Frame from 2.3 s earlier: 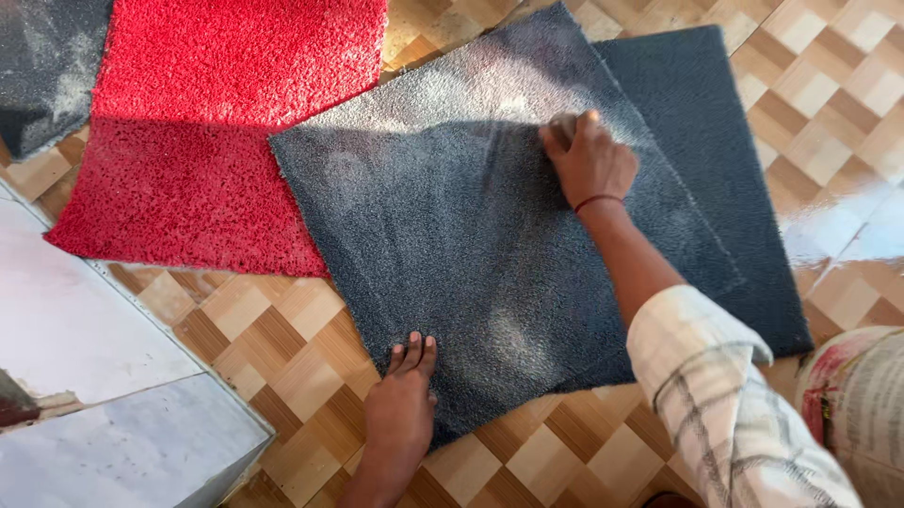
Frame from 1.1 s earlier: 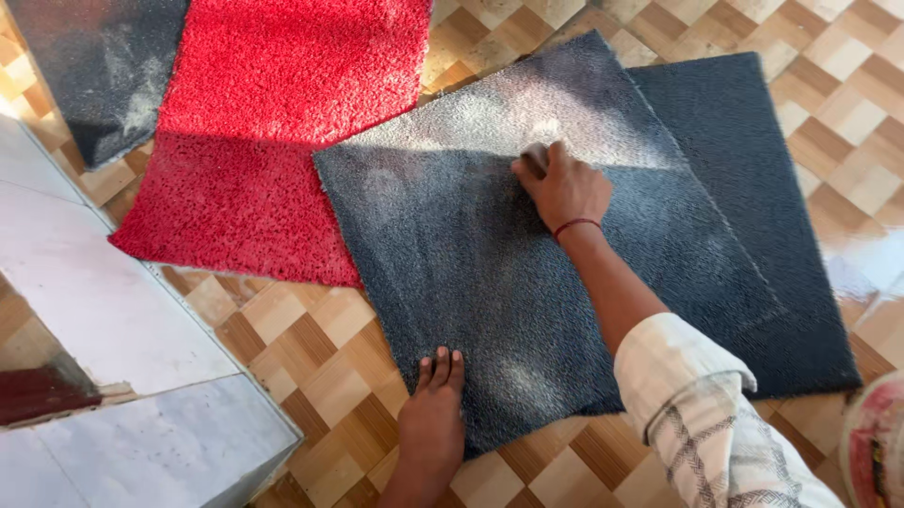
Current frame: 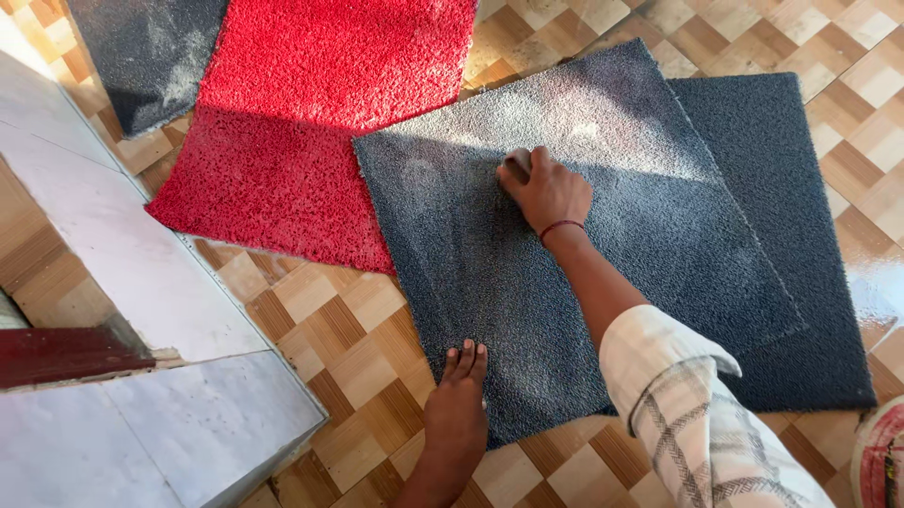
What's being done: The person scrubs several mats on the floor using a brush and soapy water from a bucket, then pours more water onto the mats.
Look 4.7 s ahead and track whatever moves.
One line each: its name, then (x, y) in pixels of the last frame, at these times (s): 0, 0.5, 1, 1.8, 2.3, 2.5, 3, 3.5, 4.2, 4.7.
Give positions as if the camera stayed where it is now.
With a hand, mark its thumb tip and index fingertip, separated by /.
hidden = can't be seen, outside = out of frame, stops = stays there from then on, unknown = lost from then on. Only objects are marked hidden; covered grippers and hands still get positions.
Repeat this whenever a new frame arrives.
scrub brush: (520, 169) (505, 378) (479, 195) (502, 325) (497, 162) (502, 261) (540, 225) (534, 190) (531, 209) (528, 149)
left hand: (474, 402)/(480, 348) (471, 406)/(461, 345) (482, 398)/(464, 336) (474, 407)/(457, 345) (486, 401)/(462, 342) (477, 408)/(461, 348) (478, 396)/(461, 338) (480, 399)/(463, 341) (458, 408)/(447, 351) (449, 410)/(438, 353)
right hand: (498, 167)/(533, 168) (491, 387)/(524, 380) (458, 195)/(495, 197) (484, 330)/(519, 332) (474, 162)/(511, 166) (484, 265)/(518, 261) (519, 228)/(553, 233) (513, 194)/(544, 186) (513, 213)/(546, 212) (506, 151)/(537, 147)

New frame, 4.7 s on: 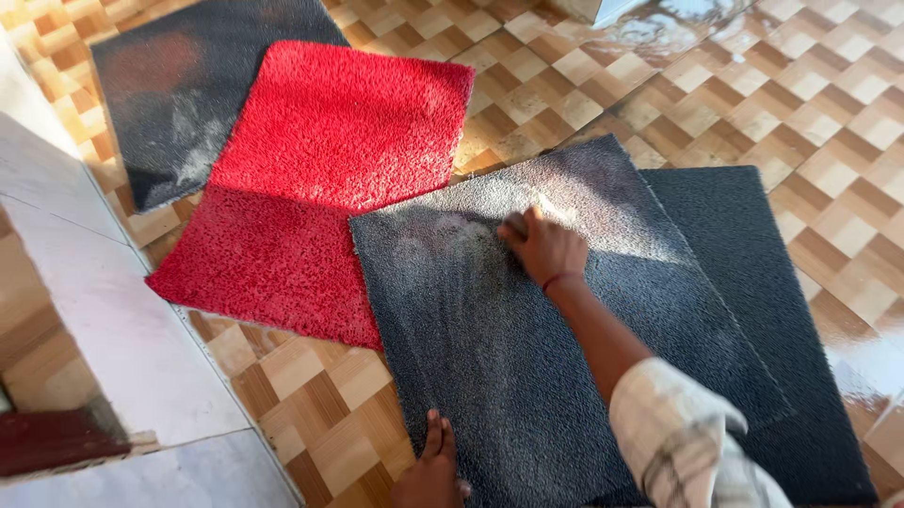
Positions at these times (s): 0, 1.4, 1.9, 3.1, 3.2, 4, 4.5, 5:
scrub brush: (520, 227) (521, 359) (655, 269) (720, 332) (667, 354) (621, 360) (642, 333) (447, 424)
left hand: (456, 492)/(443, 429) (454, 464)/(435, 413) (459, 464)/(451, 410) (456, 460)/(446, 414) (440, 462)/(448, 416) (433, 482)/(438, 445) (394, 494)/(400, 452) outside
right hand: (498, 230)/(528, 224) (504, 362)/(542, 348) (632, 265)/(669, 272) (693, 327)/(734, 339) (658, 341)/(685, 360) (613, 366)/(621, 347) (616, 330)/(663, 336) (440, 429)/(472, 416)

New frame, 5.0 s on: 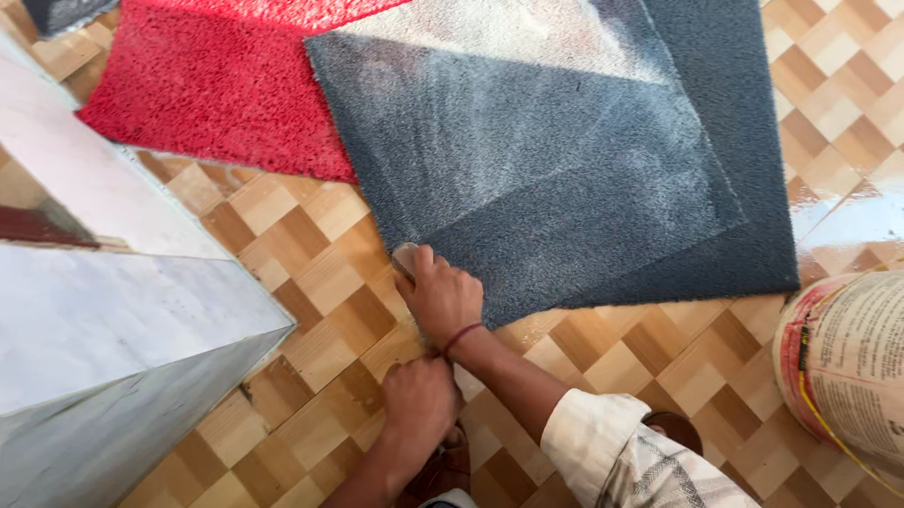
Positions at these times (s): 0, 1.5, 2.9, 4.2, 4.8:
scrub brush: (410, 262) (600, 132) (455, 137) (640, 85) (382, 116)
left hand: (442, 381)/(442, 373) (461, 312)/(448, 278) (459, 320)/(446, 290) (458, 247)/(436, 202) (465, 265)/(447, 213)
right hand: (403, 266)/(435, 257) (597, 122)/(609, 129) (432, 137)/(444, 124) (619, 73)/(655, 85) (370, 112)/(399, 100)

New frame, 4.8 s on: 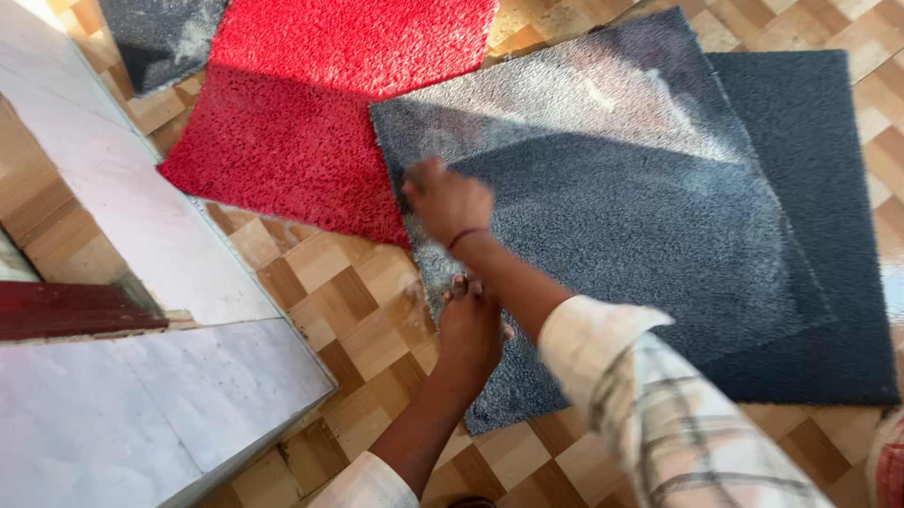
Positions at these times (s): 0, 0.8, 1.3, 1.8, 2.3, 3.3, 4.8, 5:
scrub brush: (424, 183) (497, 165) (622, 120) (598, 123) (625, 123) (616, 77) (461, 112) (420, 175)
right hand: (412, 181)/(440, 167) (483, 158)/(513, 158) (601, 93)/(634, 86) (576, 109)/(599, 116) (597, 101)/(622, 93) (589, 67)/(621, 73) (440, 106)/(453, 109) (403, 190)/(412, 176)

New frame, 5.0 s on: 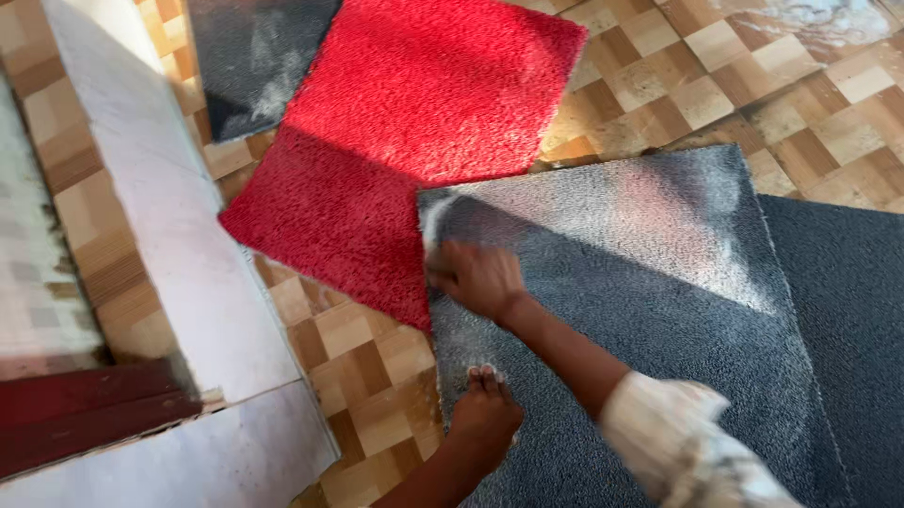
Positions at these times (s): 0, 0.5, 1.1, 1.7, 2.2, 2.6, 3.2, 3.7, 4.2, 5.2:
scrub brush: (452, 262) (457, 210) (513, 326) (512, 321) (483, 190) (550, 359) (529, 219) (557, 239) (596, 340) (735, 432)
soapy dark grey square mat: (621, 341) (621, 341) (621, 341) (621, 341) (621, 341) (621, 341) (621, 341) (621, 341) (621, 341) (574, 322)
left hand: (502, 432)/(495, 376) (501, 410)/(500, 378) (505, 406)/(504, 379) (505, 402)/(503, 368) (506, 395)/(509, 363) (514, 408)/(512, 382) (505, 403)/(509, 367) (515, 408)/(526, 394) (507, 390)/(507, 384) (655, 452)/(662, 419)
right hand: (434, 276)/(444, 261) (442, 218)/(437, 201) (507, 347)/(485, 329) (517, 336)/(493, 322) (465, 202)/(462, 182) (544, 376)/(526, 362) (519, 231)/(511, 207) (568, 262)/(553, 239) (592, 351)/(585, 335) (720, 442)/(739, 426)

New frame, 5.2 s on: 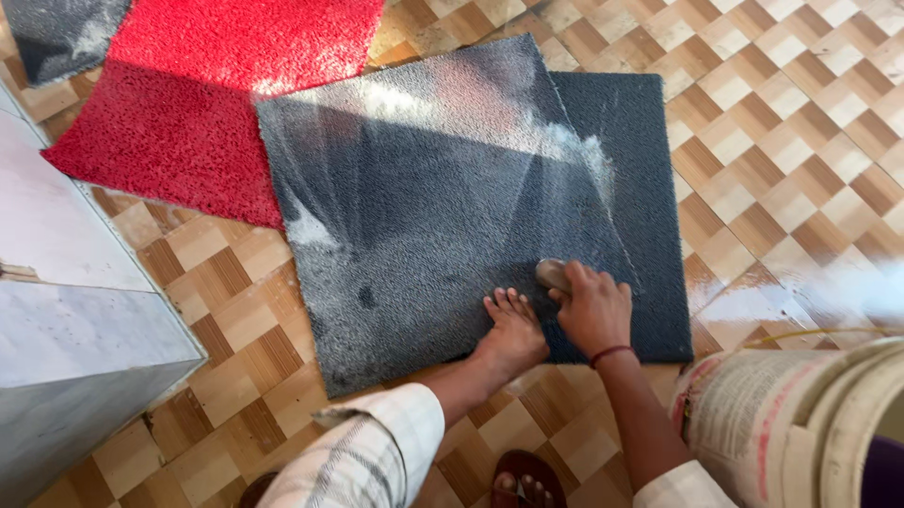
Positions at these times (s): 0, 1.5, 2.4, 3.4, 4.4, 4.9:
scrub brush: (568, 279) (517, 185) (489, 167) (518, 110) (569, 81) (524, 280)
soapy dark grey square mat: (441, 212) (433, 218) (435, 216) (435, 231) stops
left hand: (520, 324)/(522, 292) (463, 383)/(457, 377) (466, 383)/(459, 378) (491, 312)/(465, 264) (479, 312)/(471, 272) (476, 306)/(468, 264)
right hand: (558, 290)/(570, 274) (514, 207)/(508, 188) (492, 183)/(481, 165) (507, 113)/(509, 101) (557, 95)/(562, 73) (525, 292)/(516, 272)

